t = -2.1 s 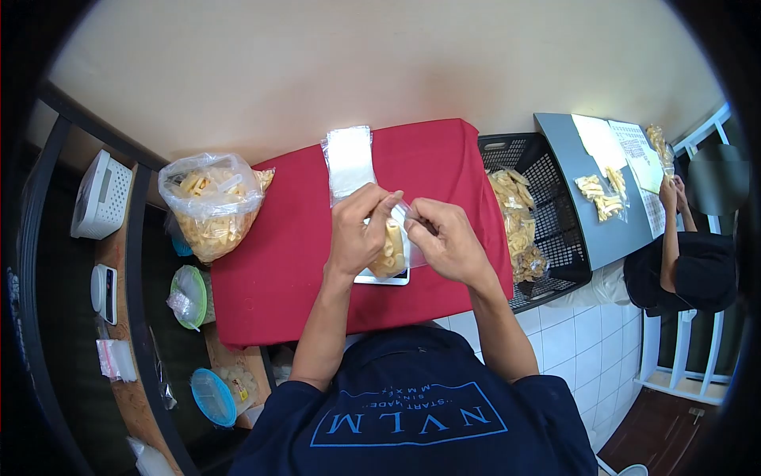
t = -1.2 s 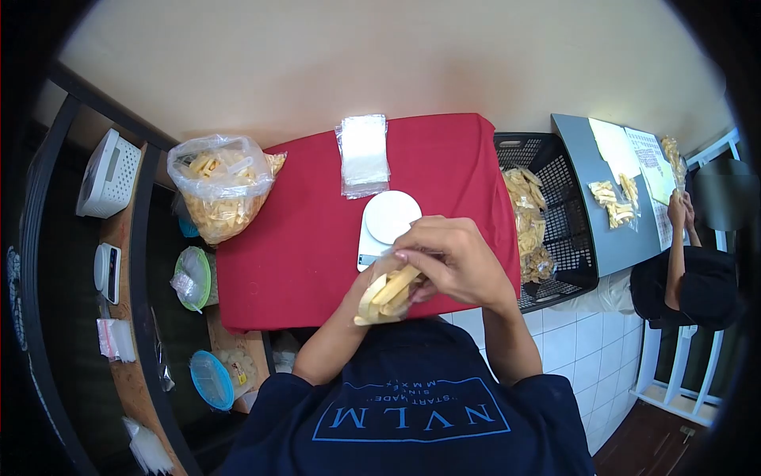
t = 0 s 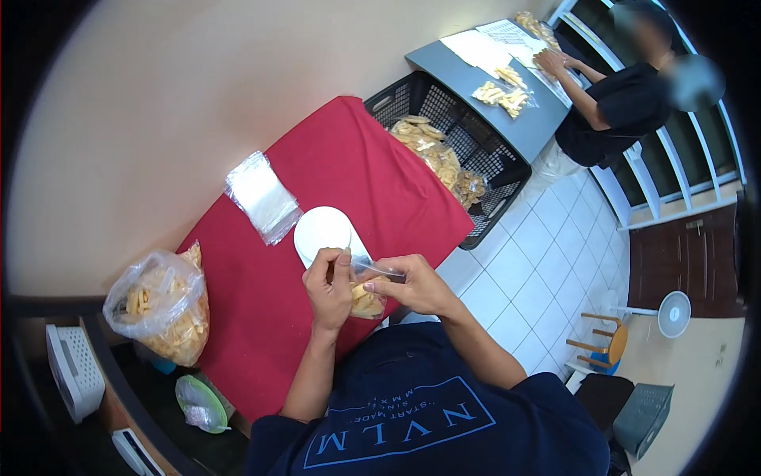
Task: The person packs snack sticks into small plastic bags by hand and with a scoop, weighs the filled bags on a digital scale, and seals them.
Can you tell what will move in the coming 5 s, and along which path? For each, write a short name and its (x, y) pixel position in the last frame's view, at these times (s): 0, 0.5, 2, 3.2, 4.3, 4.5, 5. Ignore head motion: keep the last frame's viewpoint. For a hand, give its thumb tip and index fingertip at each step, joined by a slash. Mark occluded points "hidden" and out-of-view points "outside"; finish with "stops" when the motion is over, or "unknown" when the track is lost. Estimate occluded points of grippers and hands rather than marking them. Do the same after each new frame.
small clear bag of snack sticks: (367, 294) (469, 161) (444, 167) hidden hidden hidden hidden
small clear plastic bag: hidden hidden (262, 201) (339, 137) (316, 179) (277, 227) (218, 367)
left hand: (345, 254)/(347, 258) (327, 216)/(332, 212) (237, 199)/(230, 207) (319, 161)/(316, 154) (304, 227)/(288, 222) (250, 275)/(243, 274) (241, 376)/(211, 334)
right hand: (369, 287)/(363, 272) (483, 152)/(478, 151) (451, 168)/(447, 166) (374, 114)/(355, 91) (359, 162)/(359, 160) (326, 210)/(327, 206) (239, 360)/(231, 360)

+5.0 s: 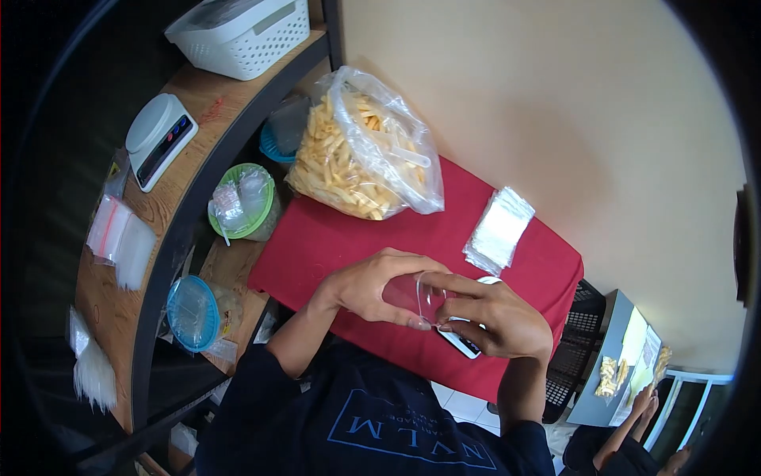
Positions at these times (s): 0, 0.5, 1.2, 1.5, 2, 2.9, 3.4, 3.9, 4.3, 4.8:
small clear plastic bag: (411, 296) (318, 228) (314, 213) (317, 213) (317, 206) (298, 193) (305, 162) (355, 163) (366, 175) (336, 180)
translucent plastic scoop: (395, 152) (395, 152) (360, 141) (360, 145) (359, 149) (353, 143) (385, 128) (411, 149) (391, 162) (350, 149)
left hand: (418, 330)/(446, 279) (318, 228)/(316, 184) (294, 192)/(308, 172) (289, 198)/(301, 174) (294, 190)/(305, 166) (276, 176)/(282, 158) (320, 171)/(294, 123) (373, 181)/(349, 113) (387, 201)/(369, 126) (358, 183)/(337, 144)
right hand: (449, 331)/(446, 323) (408, 156)/(416, 150) (378, 127)/(371, 123) (382, 137)/(376, 137) (365, 149)/(360, 152) (365, 141)/(361, 144) (421, 133)/(413, 133) (459, 126)/(450, 138) (411, 140)/(408, 151) (385, 145)/(371, 135)

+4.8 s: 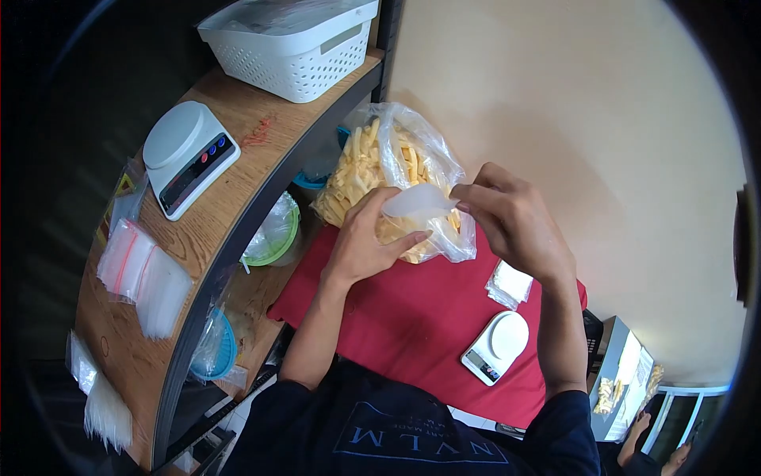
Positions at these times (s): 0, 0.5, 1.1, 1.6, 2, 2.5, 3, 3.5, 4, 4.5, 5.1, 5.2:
small clear plastic bag: (402, 231) (342, 244) (361, 258) (360, 257) (347, 249) (337, 227) (337, 226) (337, 225) (328, 218) (335, 224) (359, 233) (358, 234)
translucent plastic scoop: (422, 202) (420, 162) (379, 195) (390, 196) (386, 191) (385, 186) (386, 183) (388, 183) (378, 183) (386, 187) (392, 190) (396, 189)
left hand: (424, 235)/(404, 192) (337, 224)/(331, 204) (344, 233)/(350, 218) (340, 236)/(348, 215) (329, 229)/(335, 209) (319, 195)/(336, 178) (323, 202)/(335, 180) (321, 195)/(330, 181) (306, 182)/(322, 176) (323, 187)/(332, 179) (338, 194)/(360, 186) (334, 193)/(361, 183)
right hand: (471, 212)/(458, 198) (459, 162)/(456, 157) (405, 197)/(401, 196) (414, 194)/(413, 203) (409, 189)/(403, 192) (400, 190)/(398, 197) (404, 183)/(399, 189) (403, 182)/(397, 184) (398, 184)/(390, 188) (401, 192)/(396, 193) (412, 193)/(408, 195) (419, 191)/(415, 193)

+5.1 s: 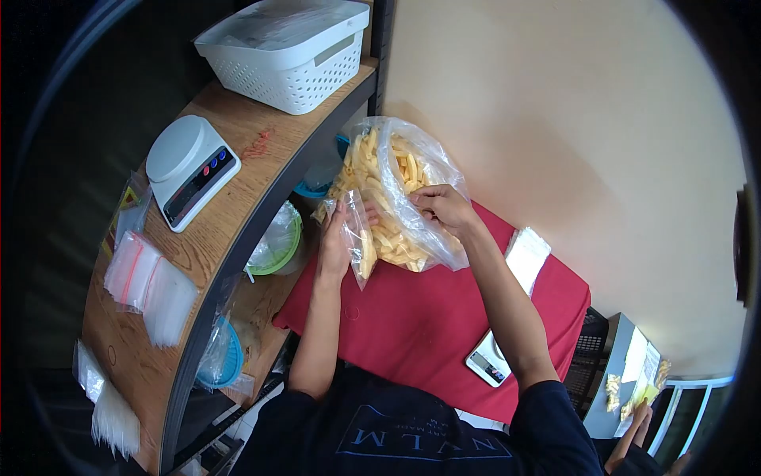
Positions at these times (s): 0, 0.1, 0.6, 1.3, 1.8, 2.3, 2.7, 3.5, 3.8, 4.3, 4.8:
small clear plastic bag: (360, 240) (359, 241) (368, 243) (388, 222) (414, 230) (420, 231) (424, 234) (380, 252) (385, 256) (474, 286) (519, 308)
translucent plastic scoop: (391, 196) (395, 195) (417, 189) (451, 176) (449, 204) (457, 212) (460, 212) (463, 171) (431, 204) stops
left hand: (338, 202)/(360, 194) (334, 201)/(360, 190) (368, 210)/(374, 196) (409, 233)/(383, 185) (429, 245)/(406, 187) (435, 253)/(416, 190) (440, 257)/(423, 194) (371, 236)/(392, 192) (345, 214)/(405, 199) (476, 246)/(499, 245) (533, 278)/(534, 281)
right hand: (411, 199)/(408, 201) (418, 196)/(414, 199) (446, 192)/(439, 192) (493, 176)/(484, 178) (494, 191)/(483, 194) (502, 191)/(494, 194) (504, 191)/(497, 195) (494, 149)/(491, 154) (470, 186)/(473, 182) (485, 269)/(477, 253) (546, 297)/(539, 288)

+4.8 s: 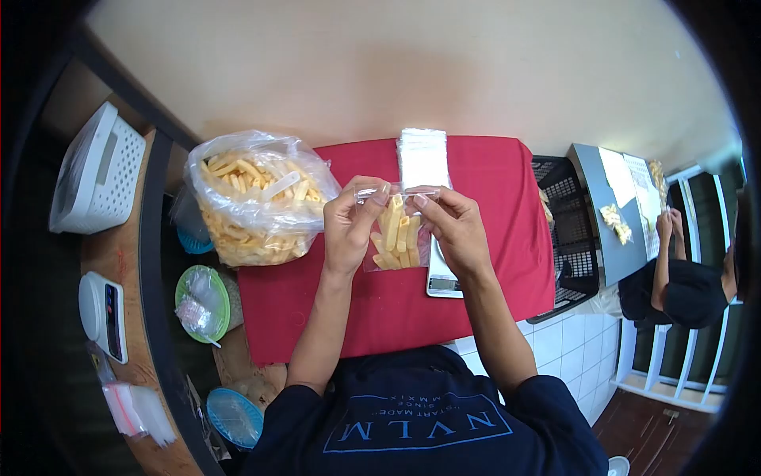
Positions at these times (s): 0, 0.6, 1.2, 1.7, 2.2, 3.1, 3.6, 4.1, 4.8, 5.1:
small clear plastic bag: (396, 231) (426, 242) (466, 241) (470, 240) (475, 243) (475, 243) (475, 243) (470, 238) (375, 281) (282, 306)
left hand: (384, 192)/(395, 191) (431, 200)/(433, 197) (427, 203)/(427, 201) (412, 214)/(416, 211) (422, 235)/(419, 223) (447, 229)/(443, 222) (458, 244)/(453, 236) (507, 258)/(492, 205) (380, 288)/(350, 243) (262, 310)/(246, 273)
right hand: (420, 199)/(408, 193) (443, 210)/(447, 196) (494, 224)/(500, 216) (498, 234)/(508, 232) (555, 270)/(546, 277) (575, 267)/(570, 266) (512, 245)/(512, 241) (510, 233)/(504, 233) (394, 191)/(393, 188) (279, 179)/(275, 162)

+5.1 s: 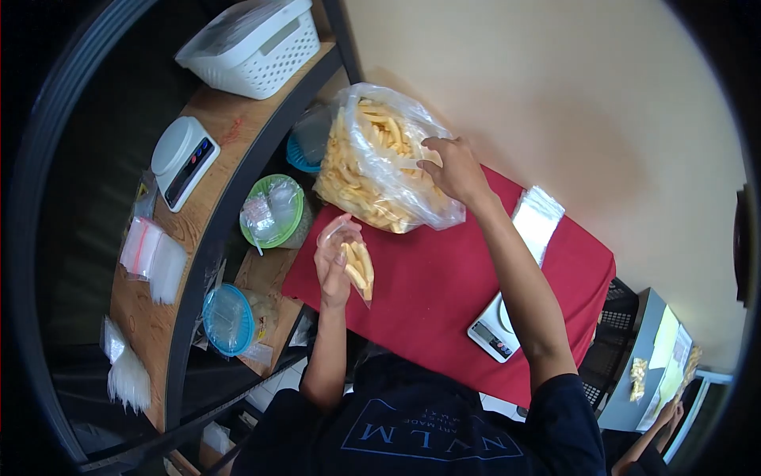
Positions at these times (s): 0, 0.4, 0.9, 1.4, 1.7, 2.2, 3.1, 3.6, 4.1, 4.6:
small clear plastic bag: (357, 263) (350, 240) (333, 214) (326, 184) (328, 182) (327, 186) (336, 235) (338, 231) (330, 226) (325, 216)
translucent plastic scoop: (402, 163) (400, 163) (396, 144) (392, 147) (398, 153) (396, 144) (384, 173) (378, 167) (383, 168) (408, 158)
left hand: (343, 255)/(345, 216) (334, 224)/(338, 198) (314, 196)/(318, 177) (313, 146)/(326, 141) (315, 146)/(328, 140) (314, 150)/(327, 147) (315, 207)/(331, 192) (314, 205)/(325, 191) (315, 202)/(320, 189) (339, 198)/(324, 173)
right hand: (424, 160)/(427, 143) (417, 155)/(414, 151) (414, 126)/(412, 124) (403, 138)/(404, 142) (410, 143)/(405, 148) (414, 132)/(409, 133) (397, 167)/(393, 169) (393, 157)/(388, 158) (400, 159)/(393, 161) (434, 155)/(424, 154)

